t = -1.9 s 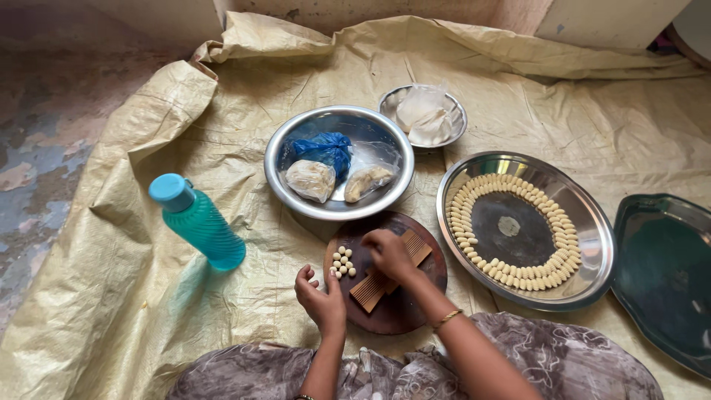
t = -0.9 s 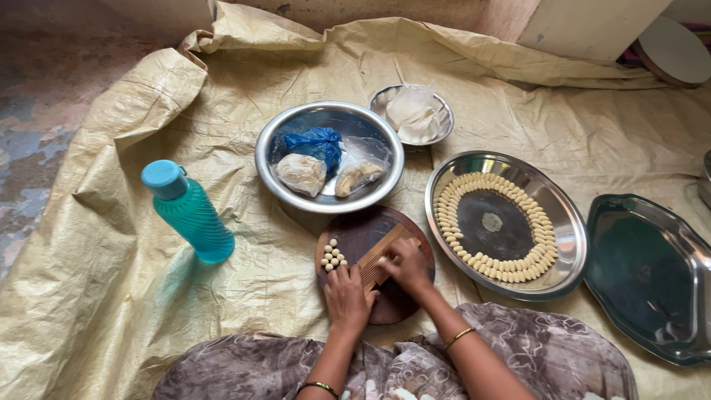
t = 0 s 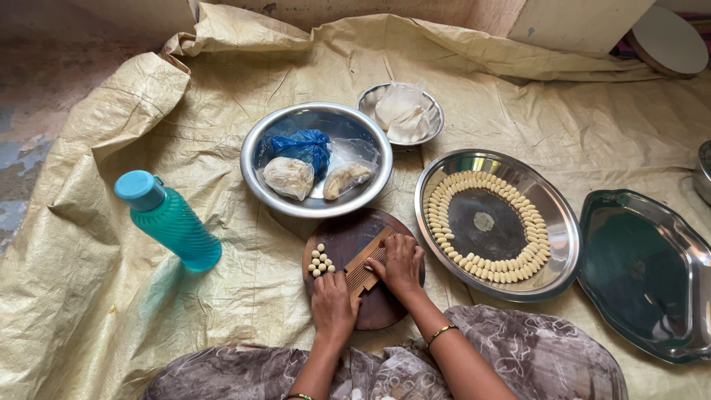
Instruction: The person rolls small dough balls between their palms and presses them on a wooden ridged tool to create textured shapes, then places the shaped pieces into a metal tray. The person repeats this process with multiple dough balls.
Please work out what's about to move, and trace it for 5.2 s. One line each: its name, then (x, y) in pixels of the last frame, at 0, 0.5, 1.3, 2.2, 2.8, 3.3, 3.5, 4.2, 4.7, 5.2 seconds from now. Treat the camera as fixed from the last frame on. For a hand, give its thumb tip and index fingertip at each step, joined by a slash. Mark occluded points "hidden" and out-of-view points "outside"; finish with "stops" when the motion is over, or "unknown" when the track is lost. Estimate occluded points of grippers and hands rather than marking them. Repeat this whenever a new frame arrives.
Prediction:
small dough ball: (368, 267) (375, 259) (380, 255) (428, 245) (454, 239) stops
right hand: (366, 263)/(384, 244) (373, 257)/(391, 237) (388, 248)/(393, 234) (455, 217)/(455, 216) (456, 232)/(458, 236) (454, 233)/(457, 239) (457, 235)/(459, 240) (453, 239)/(456, 239) (461, 241)/(453, 233) (465, 239)/(457, 232)

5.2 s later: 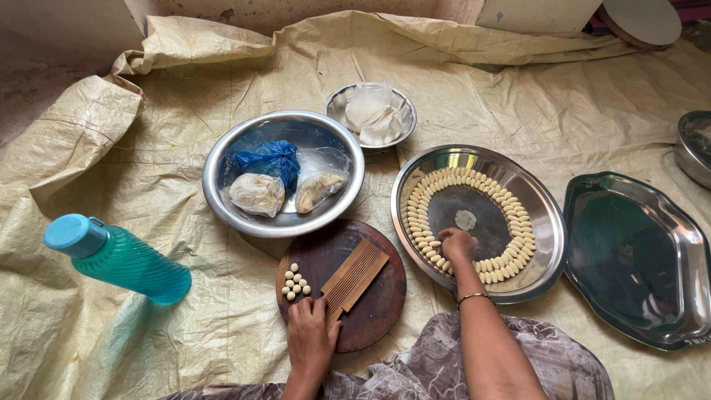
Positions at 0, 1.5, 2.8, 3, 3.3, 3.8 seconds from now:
small dough ball: (294, 267) (296, 267) (343, 293) (344, 291) (345, 289) (352, 277)
left hand: (340, 326)/(322, 298) (273, 297)/(251, 298) (340, 326)/(317, 292) stops
right hand: (449, 244)/(440, 236) (301, 266)/(289, 263) (340, 298)/(349, 285) (337, 293)/(353, 267) (341, 287)/(355, 268) (351, 274)/(367, 259)

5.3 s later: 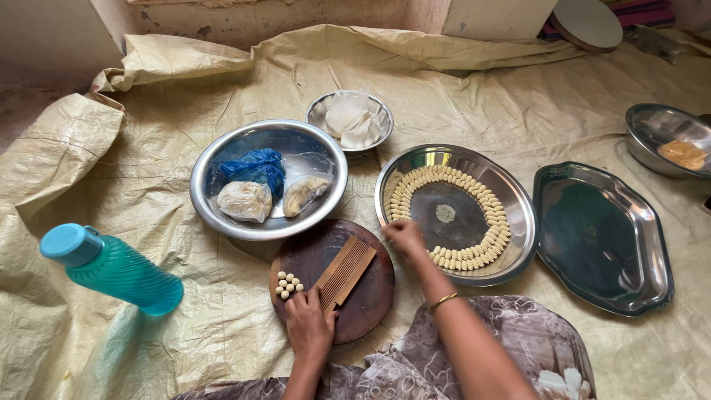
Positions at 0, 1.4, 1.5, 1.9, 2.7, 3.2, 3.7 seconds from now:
small dough ball: (299, 287) (299, 287) (299, 287) (299, 287) (300, 291) (315, 276) (336, 286)
left hand: (335, 315)/(314, 289) (337, 318)/(315, 291) (338, 319)/(314, 292) (338, 319)/(314, 291) (257, 300)/(246, 298) (287, 297)/(274, 292) (335, 316)/(312, 292)
right hand: (385, 231)/(386, 232) (427, 234)/(429, 239) (426, 230)/(428, 239) (429, 225)/(430, 233) (301, 290)/(301, 276) (310, 279)/(307, 271) (327, 295)/(341, 281)

